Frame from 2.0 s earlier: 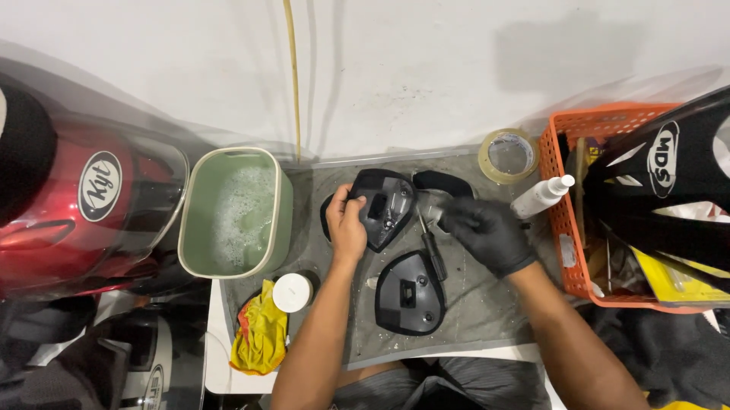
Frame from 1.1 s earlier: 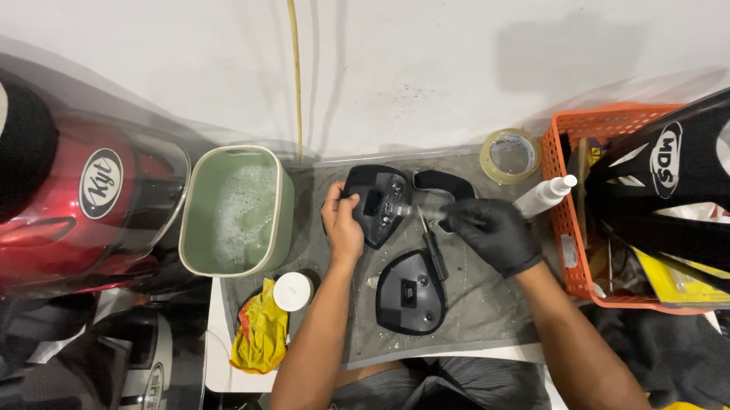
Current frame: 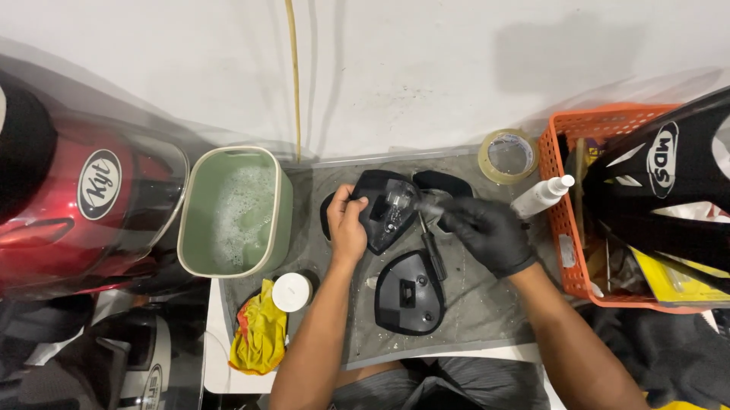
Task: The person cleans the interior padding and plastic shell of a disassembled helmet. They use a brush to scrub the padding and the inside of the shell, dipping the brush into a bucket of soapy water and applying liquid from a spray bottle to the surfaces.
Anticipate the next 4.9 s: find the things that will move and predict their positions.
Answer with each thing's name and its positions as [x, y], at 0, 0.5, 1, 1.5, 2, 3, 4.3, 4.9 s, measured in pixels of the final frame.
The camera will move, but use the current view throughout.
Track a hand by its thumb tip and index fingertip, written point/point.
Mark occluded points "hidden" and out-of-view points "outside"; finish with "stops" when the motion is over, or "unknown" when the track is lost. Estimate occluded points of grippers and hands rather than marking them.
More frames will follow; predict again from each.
black helmet cheek pad with plastic backing: [384, 210] [389, 211] [378, 204] [372, 202] [367, 199] [367, 194] [370, 191] [371, 190]
clear toothbrush: [433, 205] [432, 200] [434, 199] [424, 213] [422, 214] [433, 230] stops
white spray bottle: [541, 197] [541, 197] [541, 197] [541, 197] [541, 197] [510, 194] [466, 237] [476, 235]
left hand: [363, 198]/[364, 200] [368, 199]/[369, 202] [354, 196]/[356, 196] [345, 194]/[348, 196] [344, 195]/[345, 196] [346, 196]/[345, 190] [342, 193]/[350, 186] [340, 193]/[348, 183]
right hand: [444, 216]/[441, 202] [448, 210]/[444, 196] [449, 210]/[451, 197] [442, 219]/[441, 204] [444, 219]/[435, 204] [503, 193]/[548, 135] [457, 212]/[448, 227] [470, 202]/[459, 222]

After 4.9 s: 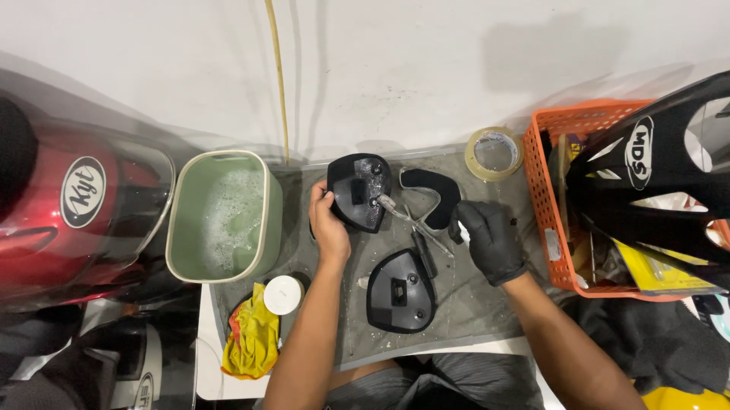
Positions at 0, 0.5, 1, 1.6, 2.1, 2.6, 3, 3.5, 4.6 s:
black helmet cheek pad with plastic backing: [359, 190] [369, 187] [366, 189] [371, 189] [364, 180] [369, 181] [348, 178] [344, 174] [361, 175]
white spray bottle: [463, 231] [456, 243] [457, 237] [466, 232] [470, 232] [470, 233] [497, 180] stops
left hand: [329, 194]/[337, 184] [335, 194]/[342, 180] [344, 190]/[345, 182] [342, 195]/[347, 183] [331, 193]/[333, 177] [336, 193]/[338, 176] [316, 194]/[315, 177] [312, 191]/[309, 176] [337, 176]/[326, 165]
right hand: [456, 199]/[447, 219] [441, 214]/[443, 242] [448, 207]/[445, 239] [464, 196]/[451, 232] [460, 201]/[461, 237] [469, 202]/[456, 228] [489, 176]/[506, 150] [416, 253]/[422, 227] [242, 198]/[251, 194]

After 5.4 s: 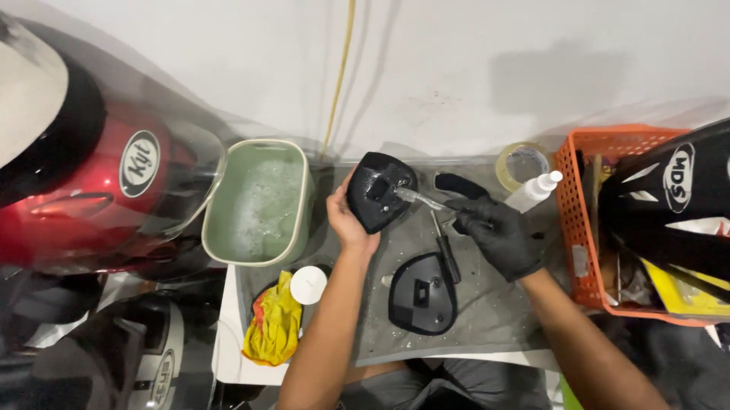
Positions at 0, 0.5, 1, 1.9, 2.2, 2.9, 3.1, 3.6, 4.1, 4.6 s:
black helmet cheek pad with plastic backing: [380, 190] [385, 193] [385, 193] [390, 196] [389, 195] [380, 193] [383, 193] [386, 195] [398, 200] [404, 203]
clear toothbrush: [435, 204] [445, 205] [447, 200] [433, 228] [433, 212] [438, 210] [431, 223] [451, 203] stops
left hand: [339, 190]/[354, 166] [350, 195]/[357, 173] [350, 195]/[356, 178] [354, 197]/[360, 179] [355, 196]/[361, 178] [346, 199]/[350, 183] [349, 198]/[352, 181] [352, 196]/[357, 180] [368, 196]/[375, 182] [371, 197]/[381, 183]
right hand: [457, 215]/[455, 202] [450, 224]/[463, 229] [461, 213]/[461, 199] [442, 234]/[437, 216] [448, 224]/[442, 207] [452, 227]/[448, 207] [451, 236]/[446, 217] [464, 213]/[461, 202] [469, 214]/[469, 201] [472, 214]/[467, 201]

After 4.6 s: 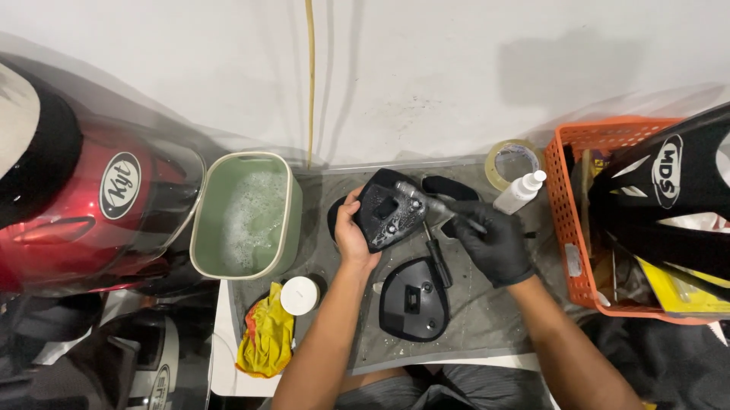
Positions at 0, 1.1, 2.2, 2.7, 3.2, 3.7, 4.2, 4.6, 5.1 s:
black helmet cheek pad with plastic backing: [391, 210] [373, 203] [398, 215] [406, 226] [406, 224] [405, 223] [395, 214] [375, 203] [369, 201]
clear toothbrush: [440, 207] [427, 211] [428, 239] [432, 247] [434, 235] [435, 229] [433, 244] [423, 239] [433, 226]
left hand: [358, 205]/[368, 190] [338, 206]/[344, 190] [321, 200]/[380, 188] [330, 195]/[398, 196] [327, 195]/[395, 196] [328, 194]/[392, 196] [322, 195]/[377, 192] [320, 193]/[347, 190] [327, 192]/[344, 187]
right hand: [458, 219]/[453, 206] [447, 231]/[439, 216] [435, 253]/[428, 240] [437, 253]/[431, 234] [443, 246]/[437, 228] [449, 232]/[442, 217] [439, 245]/[430, 233] [433, 247]/[427, 229] [441, 237]/[437, 219]

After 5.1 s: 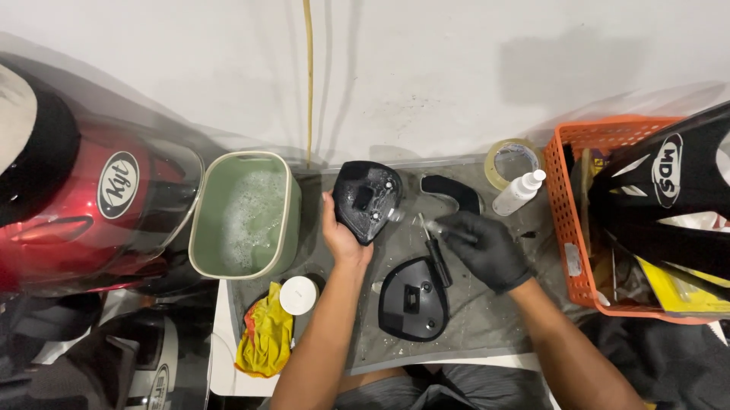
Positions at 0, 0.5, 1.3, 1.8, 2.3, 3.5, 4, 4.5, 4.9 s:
black helmet cheek pad with plastic backing: [367, 200] [370, 201] [382, 205] [388, 209] [392, 210] [400, 217] stops
clear toothbrush: [431, 225] [430, 230] [448, 212] [450, 221] [442, 209] [440, 221] [436, 225] [423, 248] [428, 242]
left hand: [326, 192]/[342, 187] [328, 191]/[346, 188] [342, 191]/[355, 195] [354, 191]/[364, 193] [358, 192]/[370, 194] [334, 194]/[382, 195] [334, 195]/[385, 198] [331, 194]/[383, 196] [360, 189]/[379, 194]
right hand: [439, 236]/[436, 217] [443, 239]/[439, 222] [454, 214]/[450, 201] [451, 218]/[450, 207] [456, 215]/[456, 205] [448, 228]/[440, 213] [442, 234]/[436, 218] [436, 251]/[430, 237] [445, 240]/[438, 227]

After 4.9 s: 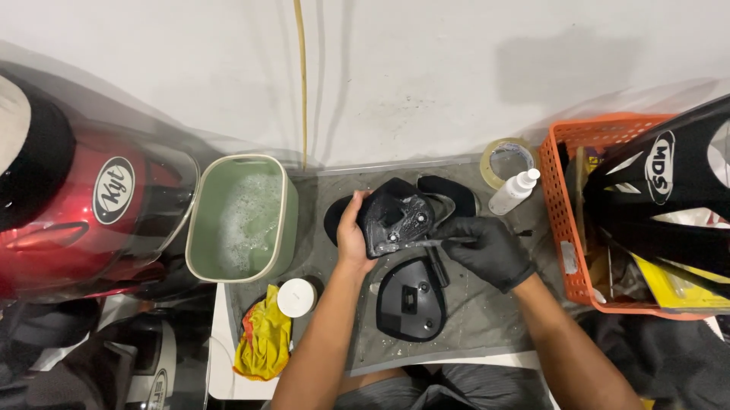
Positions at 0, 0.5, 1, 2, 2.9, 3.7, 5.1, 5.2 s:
clear toothbrush: [425, 243] [422, 228] [431, 228] [416, 241] [418, 246] [429, 211] [432, 215] [430, 227]
left hand: [357, 190]/[376, 195] [331, 190]/[370, 195] [332, 193]/[378, 198] [331, 193]/[383, 197] [329, 192]/[383, 198] [328, 194]/[382, 200] [338, 196]/[375, 198] [335, 196]/[375, 198]
right hand: [442, 240]/[435, 227] [438, 229]/[432, 218] [442, 235]/[436, 224] [432, 243]/[428, 231] [433, 251]/[427, 237] [447, 222]/[443, 212] [438, 223]/[436, 210] [438, 236]/[435, 220]

